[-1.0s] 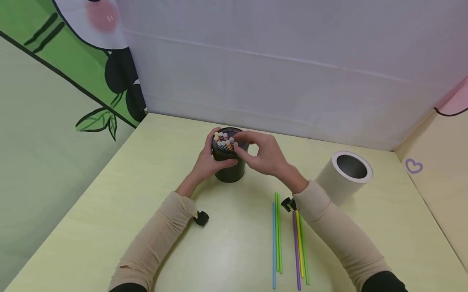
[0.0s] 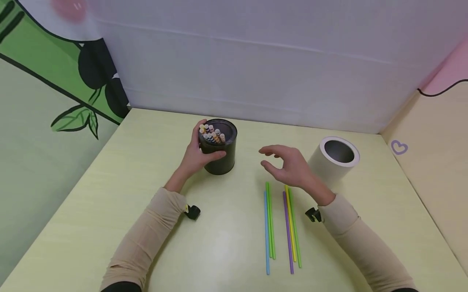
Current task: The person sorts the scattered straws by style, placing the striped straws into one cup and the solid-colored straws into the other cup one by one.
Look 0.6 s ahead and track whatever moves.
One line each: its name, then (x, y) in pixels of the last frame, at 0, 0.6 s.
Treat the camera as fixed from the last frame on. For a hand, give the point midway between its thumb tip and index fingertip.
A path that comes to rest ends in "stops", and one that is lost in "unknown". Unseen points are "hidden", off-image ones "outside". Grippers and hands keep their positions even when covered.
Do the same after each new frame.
right hand: (255, 158) (273, 171)

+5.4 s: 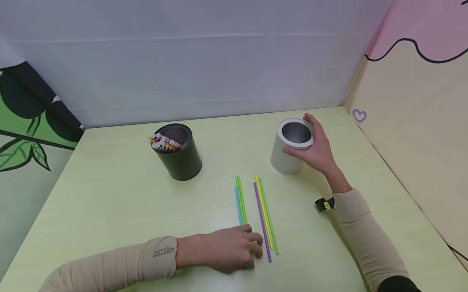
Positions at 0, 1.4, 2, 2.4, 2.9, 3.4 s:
blue straw: (241, 219) (222, 172) (220, 161) (232, 148) (248, 131) (266, 118)
left hand: (240, 265) (238, 210) (237, 184) (234, 154) (236, 115) (255, 98)

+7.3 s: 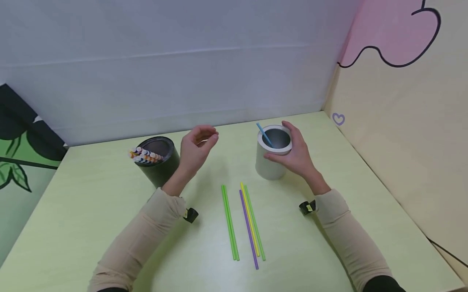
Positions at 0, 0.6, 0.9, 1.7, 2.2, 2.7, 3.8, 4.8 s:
green straw: (228, 223) (228, 223) (228, 223) (226, 204) (225, 206) (217, 206) hidden (242, 163)
left hand: (210, 134) (230, 188) (233, 209) (230, 240) (229, 243) (227, 239) (232, 202) (236, 164)

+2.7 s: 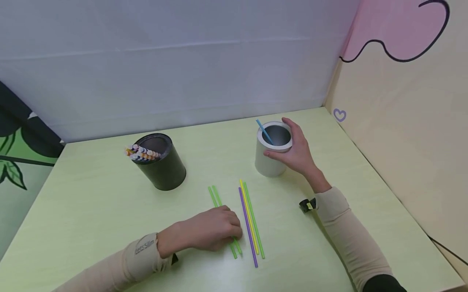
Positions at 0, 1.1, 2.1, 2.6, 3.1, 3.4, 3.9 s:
green straw: (216, 204) hidden (241, 163) (242, 138) (249, 118) (252, 117) hidden
left hand: (227, 237) (231, 201) (235, 164) (227, 121) (226, 98) (228, 95) unknown

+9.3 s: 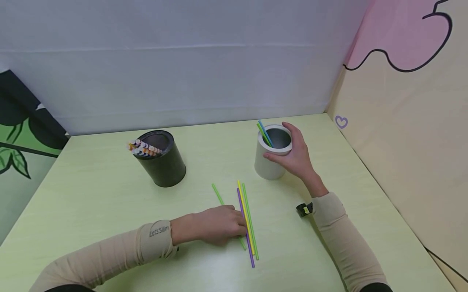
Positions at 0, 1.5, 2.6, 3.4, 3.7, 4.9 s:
green straw: (228, 217) (237, 185) (218, 140) (241, 124) (250, 120) (261, 130)
left hand: (233, 234) (237, 197) (204, 129) (224, 111) (233, 106) (249, 123)

